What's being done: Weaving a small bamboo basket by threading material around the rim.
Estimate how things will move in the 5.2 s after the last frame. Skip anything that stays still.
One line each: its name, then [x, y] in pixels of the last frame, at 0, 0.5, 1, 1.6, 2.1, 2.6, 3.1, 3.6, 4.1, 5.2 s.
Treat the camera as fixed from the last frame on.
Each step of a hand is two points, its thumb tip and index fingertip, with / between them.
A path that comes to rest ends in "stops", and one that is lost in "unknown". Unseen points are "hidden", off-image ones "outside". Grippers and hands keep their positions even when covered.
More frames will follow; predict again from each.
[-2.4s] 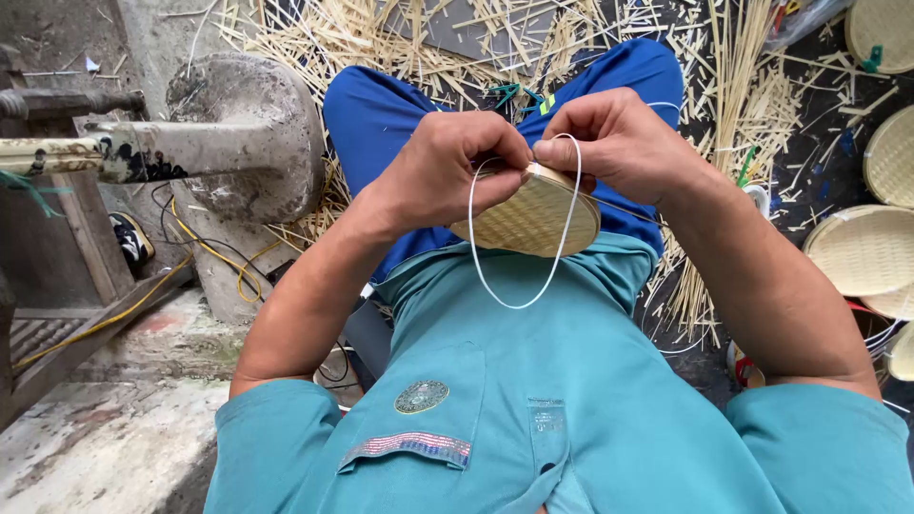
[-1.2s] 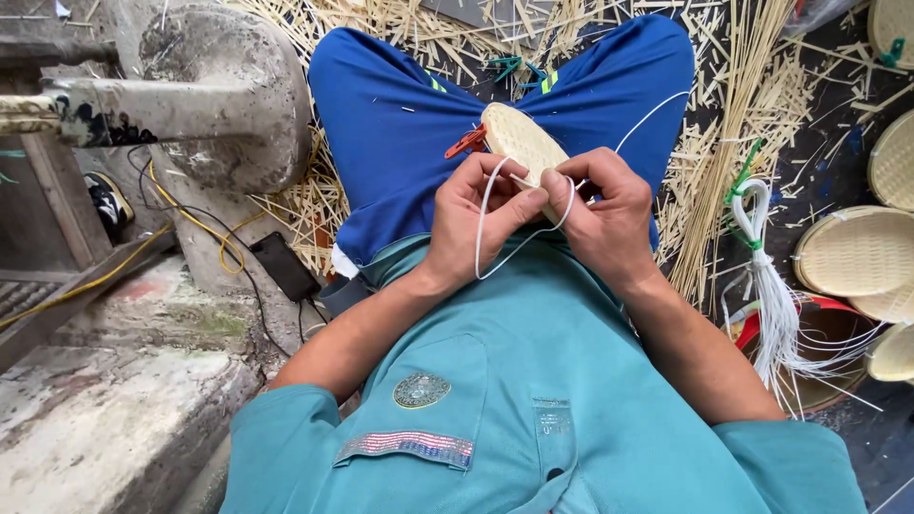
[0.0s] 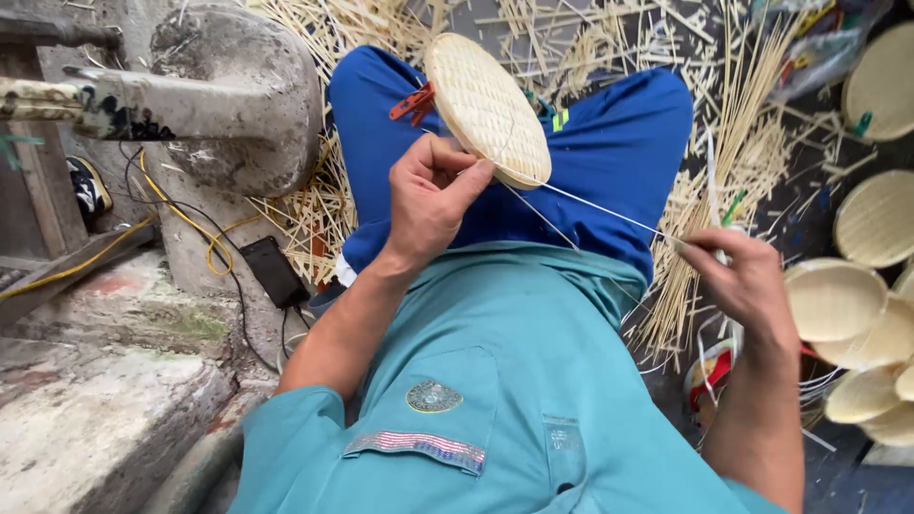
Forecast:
small round woven bamboo basket: [488, 110] [519, 103] [503, 98] [514, 128] [517, 112] [548, 171] [557, 186] [534, 189] [539, 198] [542, 199]
white plastic binding cord: [607, 211] hidden hidden [570, 218] hidden hidden hidden [657, 106] [664, 96] [675, 83]
left hand: [486, 165]/[471, 165] [524, 175]/[513, 180] [521, 162]/[510, 166] [500, 149]/[489, 149] [520, 155]/[510, 154] [536, 176]/[546, 159] [502, 116]/[528, 78] [498, 121]/[511, 122] [514, 131]/[532, 124] [518, 138]/[530, 128]
right hand: [681, 249]/[680, 238] [535, 170]/[548, 167] [534, 154]/[542, 148] [595, 232]/[597, 226] [533, 178]/[545, 175] [561, 186]/[579, 201] [713, 172]/[744, 131] [583, 120]/[569, 118] [584, 127]/[574, 130] [591, 142]/[574, 134]

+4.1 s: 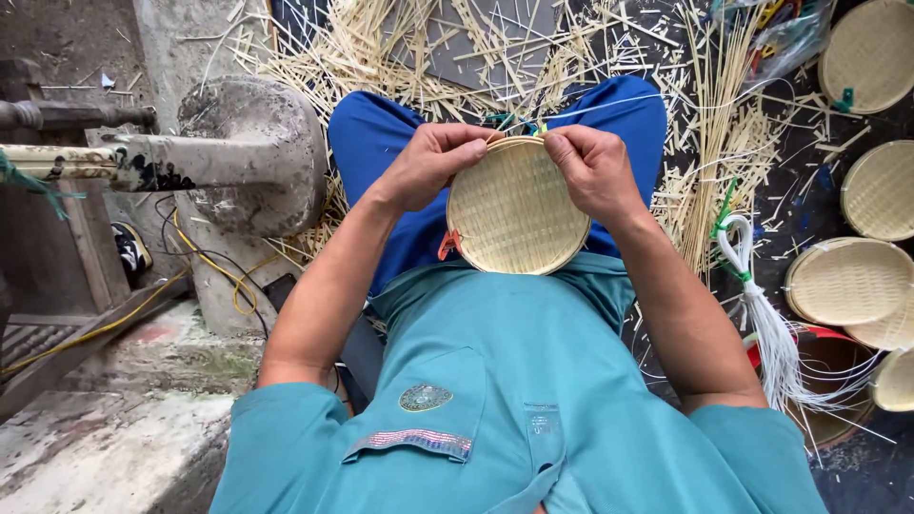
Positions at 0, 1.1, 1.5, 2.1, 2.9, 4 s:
small round woven bamboo basket: [517, 206] [519, 205] [512, 209] [502, 213] [498, 218] [495, 231]
white plastic binding cord: [614, 103] [618, 89] [593, 94] [559, 102] hidden [430, 328]
left hand: [485, 147]/[502, 140] [489, 153]/[500, 144] [492, 152]/[501, 146] [489, 149]/[489, 150] [488, 156]/[488, 156] [488, 192]/[490, 182]
right hand: [547, 137]/[541, 143] [554, 149]/[540, 145] [532, 148]/[527, 146] [513, 147]/[515, 145] [508, 145]/[509, 138] [671, 494]/[652, 462]

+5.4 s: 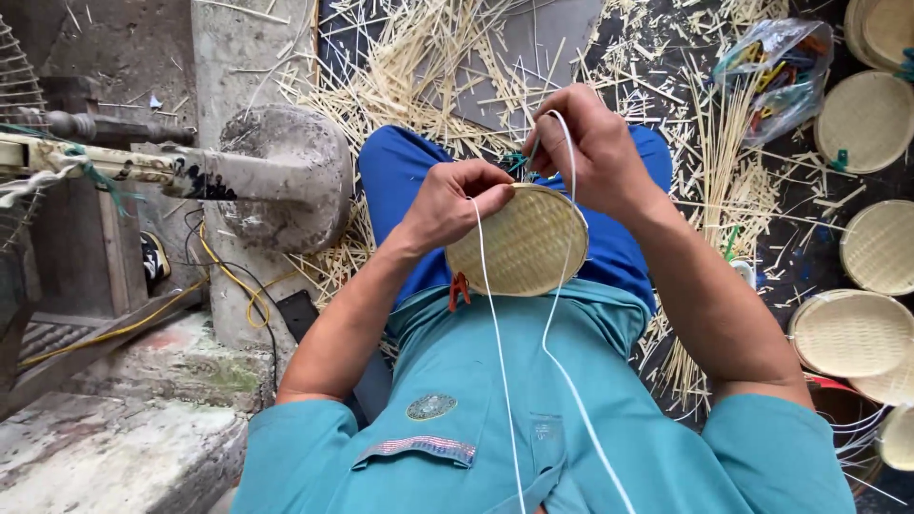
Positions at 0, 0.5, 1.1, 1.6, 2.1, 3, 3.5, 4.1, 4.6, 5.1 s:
small round woven bamboo basket: [518, 241] [520, 240] [518, 241] [519, 245] [520, 239] [488, 235] [449, 180] [456, 203] [521, 222] [522, 222]
white plastic binding cord: [560, 371] [536, 370] [529, 371] [546, 370] [542, 363] [599, 341] [581, 312] [562, 279] [595, 283] [595, 281]
small metal awl: [531, 154] [522, 160] [519, 161] [517, 168] hidden hidden hidden hidden [539, 167] [540, 169]
left hand: [508, 191]/[511, 187] [508, 192]/[510, 188] [504, 191]/[506, 184] [507, 197]/[506, 190] [503, 190]/[503, 183] [487, 181]/[490, 173] [385, 137]/[384, 131] [431, 166]/[432, 160] [511, 202]/[514, 182] [513, 204]/[517, 184]
right hand: [543, 121]/[542, 119] [534, 118]/[537, 125] [536, 117]/[538, 125] [524, 126]/[524, 137] [515, 149]/[515, 152] [502, 205]/[509, 201] unknown

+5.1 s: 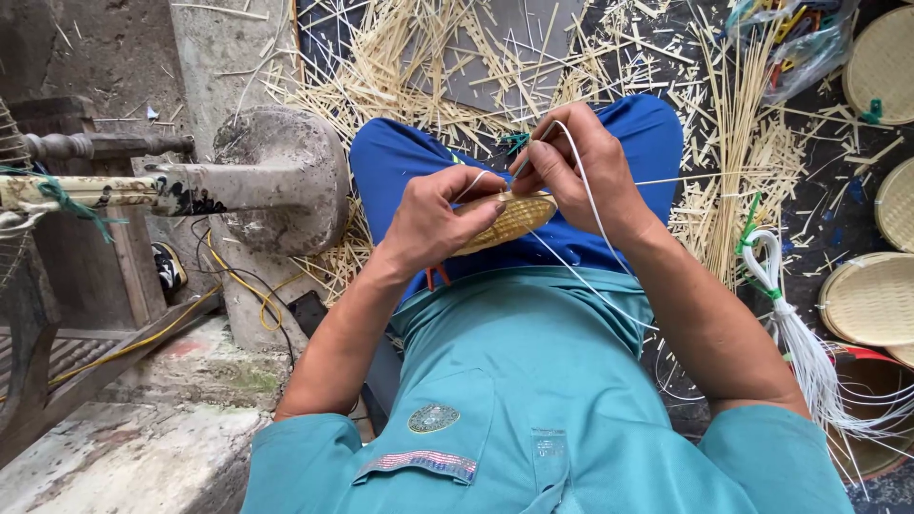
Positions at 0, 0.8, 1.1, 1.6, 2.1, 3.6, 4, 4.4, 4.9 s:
small round woven bamboo basket: [507, 223] [504, 227] [469, 199] [480, 207] [406, 179] [468, 235] [467, 236] [479, 238] [480, 241]
white plastic binding cord: [586, 283] [591, 286] [532, 254] [478, 206] hidden [437, 178] [470, 184] [458, 189] [495, 189]
left hand: [496, 205]/[499, 183] [499, 202]/[502, 189] [448, 153]/[451, 146] [435, 150]/[436, 146] [352, 127]/[350, 122] [451, 166]/[450, 155] [452, 167]/[450, 159] [469, 172]/[471, 170] [468, 174]/[472, 165]
right hand: [535, 144]/[541, 135] [525, 182]/[524, 173] [520, 191]/[521, 175] [544, 290]/[520, 273] unknown

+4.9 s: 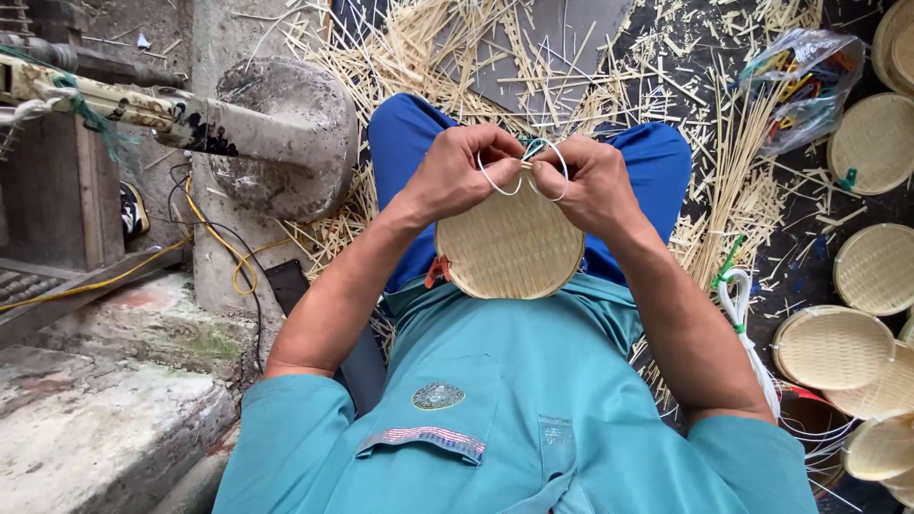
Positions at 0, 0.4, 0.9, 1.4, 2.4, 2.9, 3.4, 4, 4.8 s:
small round woven bamboo basket: [510, 234] [511, 235] [519, 231] [499, 238] [516, 233] [533, 241] [548, 246] [536, 239] [524, 252]
white plastic binding cord: [536, 186] [512, 189] [506, 210] [507, 209] [562, 176] [525, 230] [568, 157] [574, 156] [586, 168]
left hand: [515, 165]/[518, 158] [514, 163]/[518, 158] [516, 174]/[529, 156] [510, 167]/[520, 154] [519, 173]/[522, 156] [546, 191]/[532, 140] [565, 196]/[556, 150] [557, 189]/[566, 175] [545, 200]/[549, 190]
right hand: [539, 169]/[538, 167] [533, 186]/[529, 172] [531, 149]/[540, 147] [509, 246]/[521, 238] [574, 190]/[563, 183] [552, 157]/[554, 157] [568, 168]/[568, 176] [584, 127]/[568, 151] [619, 159]/[617, 133]

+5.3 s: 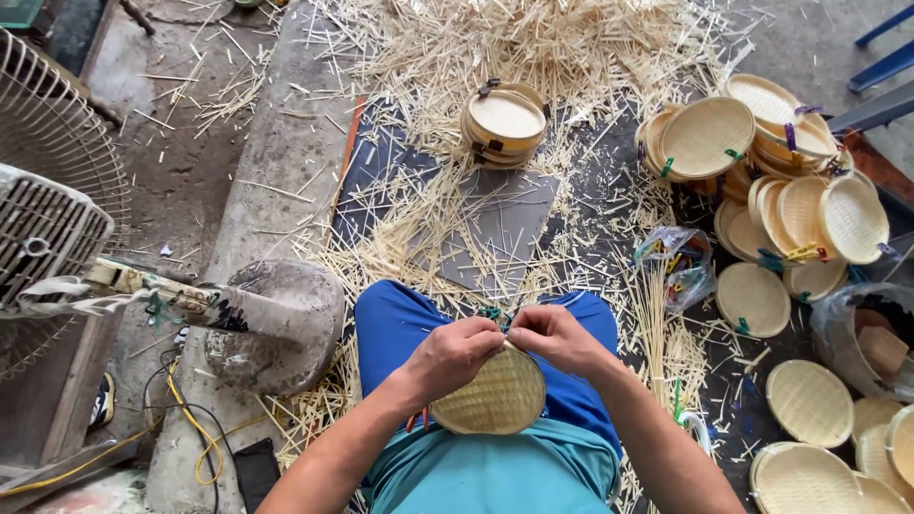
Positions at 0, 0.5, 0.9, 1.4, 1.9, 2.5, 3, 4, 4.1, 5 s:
small round woven bamboo basket: [488, 388] [483, 389] [500, 365] [506, 385] [494, 386] [508, 368] [506, 369] [514, 373] stops
left hand: [499, 352]/[500, 344] [477, 345]/[503, 328] [468, 330]/[472, 321] [483, 336]/[494, 335] [480, 337]/[485, 335] [471, 343]/[480, 327] [474, 350]/[482, 331] [478, 349]/[488, 332] [479, 350]/[490, 332] [490, 339]/[499, 334]
right hand: [512, 338]/[514, 345] [531, 337]/[533, 327] [532, 325]/[525, 318] [533, 316]/[535, 310] [508, 327]/[516, 328] [493, 333]/[487, 337] [492, 336]/[485, 341] [497, 337]/[488, 340] [498, 337]/[490, 342] [527, 318]/[524, 315]

